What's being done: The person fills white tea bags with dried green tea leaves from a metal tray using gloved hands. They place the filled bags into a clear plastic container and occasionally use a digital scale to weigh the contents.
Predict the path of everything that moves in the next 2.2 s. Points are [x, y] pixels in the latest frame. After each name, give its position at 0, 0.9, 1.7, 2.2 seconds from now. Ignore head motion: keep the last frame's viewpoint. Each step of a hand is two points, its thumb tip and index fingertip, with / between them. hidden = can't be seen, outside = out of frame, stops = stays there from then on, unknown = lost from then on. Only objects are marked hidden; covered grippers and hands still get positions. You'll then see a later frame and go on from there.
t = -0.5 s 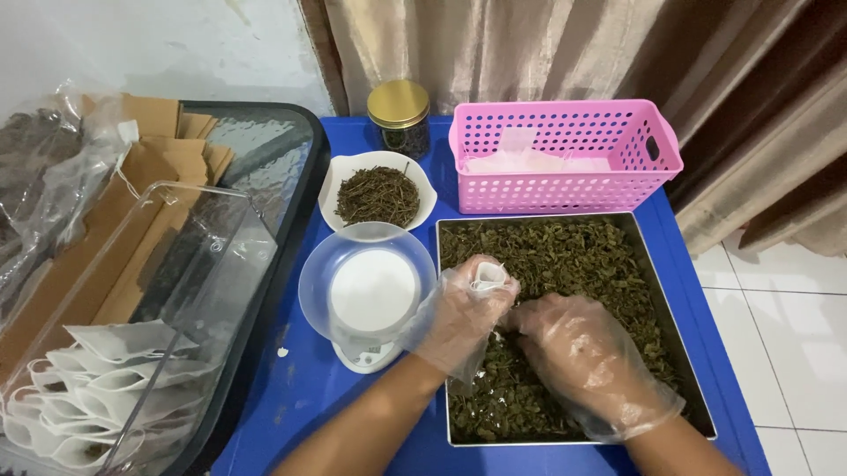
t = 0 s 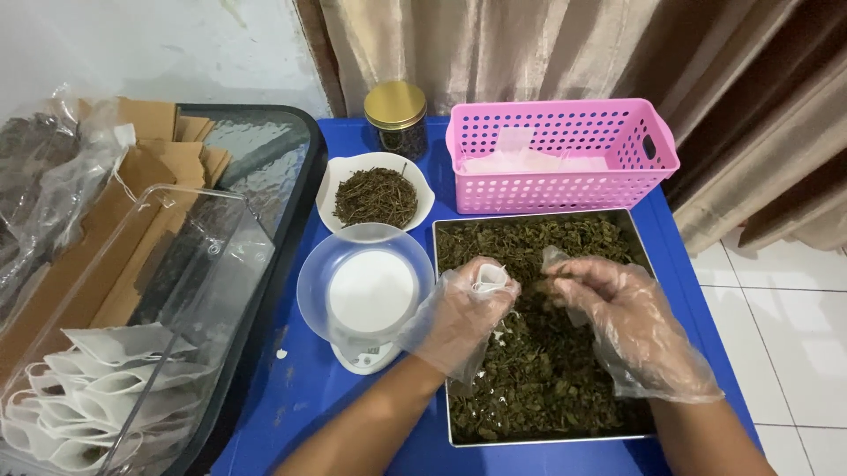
white tea bag: [490, 280] [514, 309] [490, 281] [489, 282]
pinch of dried green tea leaves: [547, 287] [522, 305] hidden hidden
left hand: [521, 286]/[512, 283] [540, 322]/[548, 303] [515, 287]/[518, 285] [511, 291]/[515, 285]
right hand: [557, 283]/[548, 272] [535, 312]/[527, 299] [539, 320]/[516, 314] [544, 322]/[529, 315]

